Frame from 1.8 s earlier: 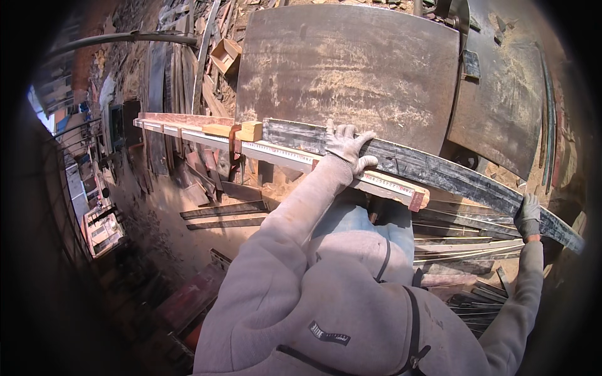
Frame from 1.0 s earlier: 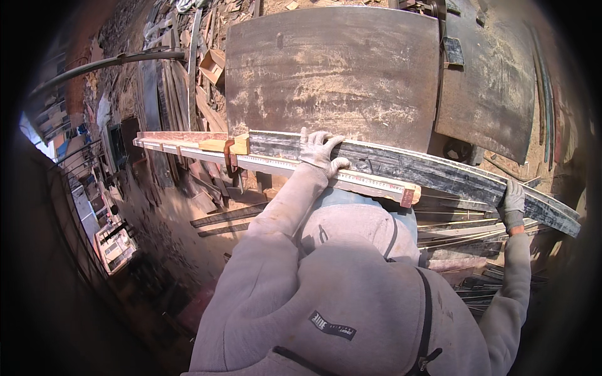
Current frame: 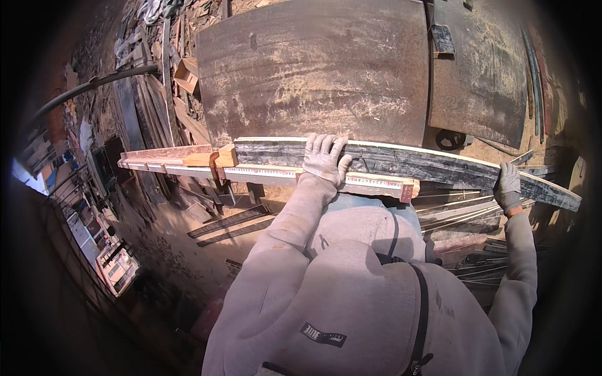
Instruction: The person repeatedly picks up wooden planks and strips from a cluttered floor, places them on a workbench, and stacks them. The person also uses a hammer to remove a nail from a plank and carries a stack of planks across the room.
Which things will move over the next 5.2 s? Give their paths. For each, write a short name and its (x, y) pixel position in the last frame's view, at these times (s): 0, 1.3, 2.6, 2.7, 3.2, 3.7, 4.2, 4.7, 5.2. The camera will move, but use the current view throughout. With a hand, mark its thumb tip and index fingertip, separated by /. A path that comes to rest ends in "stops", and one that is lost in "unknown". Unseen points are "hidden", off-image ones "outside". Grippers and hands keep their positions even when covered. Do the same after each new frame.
long dark plank with a white underside: (414, 163) (418, 35) (497, 88) (488, 94) (482, 128) (437, 121) (390, 139) (397, 183) (401, 185)
cut bundle of dark planks: hidden hidden (316, 23) (312, 39) (305, 76) (297, 54) stops
sliding metal saw table with ruler fence: (315, 80) outside outside outside (313, 105) stops
left hand: (348, 160)/(345, 139) (316, 23)/(309, 14) (324, 14)/(312, 5) (322, 38)/(310, 23) (309, 76)/(307, 66) (324, 147)/(323, 136) (249, 172)/(248, 168) (328, 185)/(327, 165) (348, 191)/(345, 165)
right hand: (501, 180)/(502, 161) (489, 72)/(483, 43) (503, 97)/(502, 67) (494, 100)/(491, 73) (488, 130)/(487, 104) (410, 124)/(409, 108) (476, 131)/(470, 113) (468, 193)/(469, 177) (458, 199)/(460, 178)

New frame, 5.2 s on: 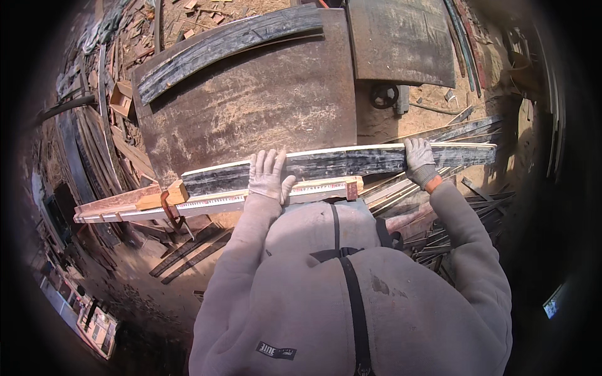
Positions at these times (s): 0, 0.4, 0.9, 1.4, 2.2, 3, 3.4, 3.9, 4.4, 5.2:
long dark plank with a white underside: (346, 162) (346, 126) (326, 19) (319, 10) (395, 25) (384, 80) (332, 88) (271, 103) (263, 89) (253, 91)
cut bundle of dark planks: hidden hidden hidden hidden outside (218, 24) (212, 31) stops
shorter dark plank: hidden hidden hidden hidden hidden hidden hidden (414, 62) (406, 38) (302, 132)
sliding metal saw table with ruler fence: (252, 105) (246, 71) outside outside outside (244, 96) stops
left hand: (292, 180)/(282, 153) (271, 134)/(266, 116) (235, 21)/(231, 11) (238, 14)/(235, 6) (231, 8)/(222, 0) (216, 35)/(206, 25) (219, 134)/(228, 126) (173, 159)/(171, 152) (154, 135)/(148, 132) (215, 170)/(220, 155)
right hand: (411, 164)/(406, 142) (398, 116)/(398, 111) (371, 22)/(368, 7) (379, 15)/(376, 4) (377, 25)/(377, 17) (353, 94)/(349, 81) (278, 111)/(276, 101) (394, 84)/(384, 76) (400, 64)/(416, 52) (383, 102)/(394, 98)

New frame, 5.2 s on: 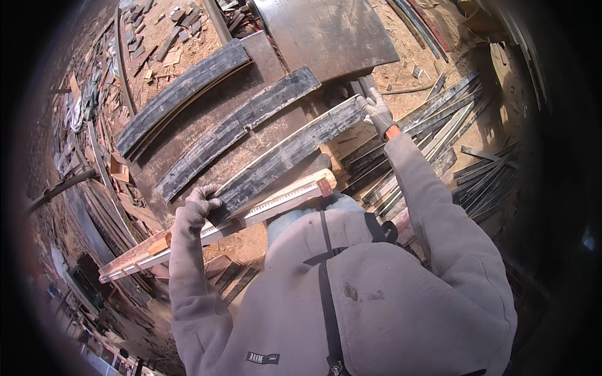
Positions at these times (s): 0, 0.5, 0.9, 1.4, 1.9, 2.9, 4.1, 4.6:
long dark plank with a white underside: (237, 127) (237, 127) (237, 127) (238, 135) (327, 98) (350, 19) stops
shorter dark plank: (290, 153) (265, 181) (262, 188) (261, 188) (266, 162) (216, 60) (209, 68) (227, 127)
sliding metal saw table with ruler fence: (226, 136) (226, 136) (226, 136) (226, 136) (229, 114) (188, 37) (193, 42) (211, 89)
left hand: (220, 204)/(223, 190) (221, 208)/(215, 191) (268, 200)/(252, 181) (267, 192)/(255, 177) (260, 172)/(249, 160) (201, 74)/(196, 67) (213, 83)/(205, 76) (239, 142)/(227, 126)
right hand: (358, 104)/(370, 96) (341, 151)/(344, 150) (349, 153)/(352, 151) (317, 88)/(322, 91) (451, 114)/(443, 113) (307, 58)/(306, 33) (293, 13)/(292, 4) (318, 81)/(328, 74)

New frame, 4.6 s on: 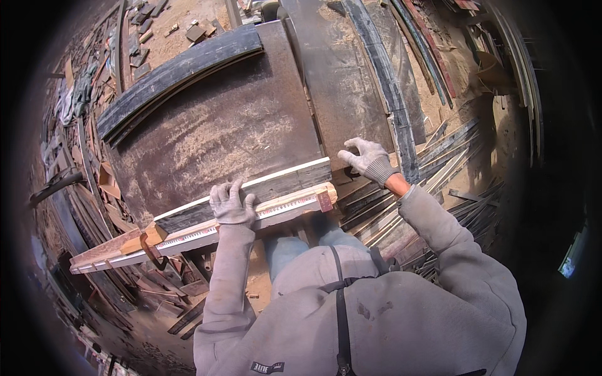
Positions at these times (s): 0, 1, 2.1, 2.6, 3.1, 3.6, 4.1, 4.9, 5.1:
long dark plank with a white underside: (390, 85) (388, 78) (379, 183) (336, 251) (293, 224) (281, 218) (281, 210) (248, 124) (242, 100)
shorter dark plank: (246, 195) (171, 128) (184, 123) stops
sliding metal saw table with ruler fence: (221, 132) (233, 173) (233, 173) (233, 173) (233, 173) (233, 173) (237, 172) (204, 81) (202, 54)
left hand: (251, 197)/(239, 180) (190, 136)/(176, 91) (371, 195)/(370, 190) (297, 248)/(291, 202) (257, 221)/(260, 214) (275, 224)/(259, 213) (259, 213)/(249, 197) (220, 131)/(213, 116) (214, 107)/(209, 93)
right hand: (341, 145)/(349, 134) (366, 110)/(395, 97) (390, 249)/(398, 238) (405, 232)/(408, 227) (391, 191)/(388, 183) (371, 167)/(369, 160) (352, 178)/(359, 160) (340, 105)/(335, 85) (335, 86)/(331, 65)

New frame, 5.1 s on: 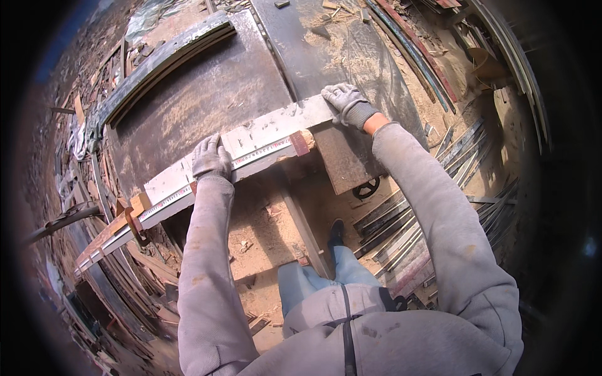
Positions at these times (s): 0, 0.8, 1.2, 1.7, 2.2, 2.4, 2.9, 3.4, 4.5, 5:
long dark plank with a white underside: (246, 139) (222, 134) (241, 196) (317, 261) (343, 312) (364, 318) (399, 306) (439, 301) (513, 234) (536, 203)
sliding metal saw table with ruler fence: (202, 99) (206, 88) (310, 255) (310, 255) (310, 255) (310, 255) (310, 255) (310, 255) hidden hidden
square dark and white wood offcut: hidden (367, 131) (397, 233) hidden hidden hidden hidden hidden hidden hidden
left hand: (221, 147)/(215, 134) (216, 129)/(210, 119) (239, 195)/(222, 177) (300, 271)/(304, 274) (327, 301)/(333, 301) (323, 297)/(325, 295) (381, 296)/(397, 292) (434, 296)/(448, 291) (515, 226)/(523, 221) (532, 195)/(529, 191)
right hand: (334, 116)/(326, 96) (388, 145)/(372, 145) (417, 233)/(410, 235) (446, 252)/(423, 242) (412, 310)/(406, 293) (424, 326)/(423, 308) (423, 306)/(458, 298) (447, 305)/(459, 305) (511, 245)/(506, 245) (542, 211)/(540, 206)

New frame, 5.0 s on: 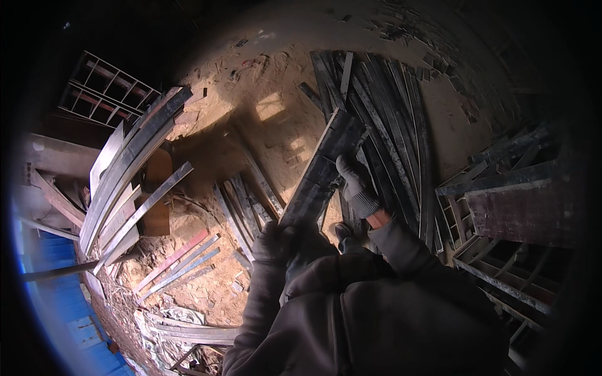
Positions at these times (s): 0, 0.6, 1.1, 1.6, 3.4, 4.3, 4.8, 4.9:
long dark plank with a white underside: (312, 188) (250, 80) (247, 100) (236, 103) (161, 119) stops
claw hammer: hidden (236, 66) (236, 66) (255, 80) (138, 132) (143, 124) (145, 120) (145, 120)
left hand: (288, 229)/(284, 227) (239, 100)/(246, 108) (243, 98)/(253, 103) (235, 87)/(240, 98) (155, 123)/(170, 123) (157, 118)/(171, 118) stops
right hand: (334, 159)/(326, 158) (252, 56)/(253, 61) (254, 66)/(259, 67) (270, 78)/(269, 77) (135, 121)/(138, 115) (137, 114)/(136, 115) stops

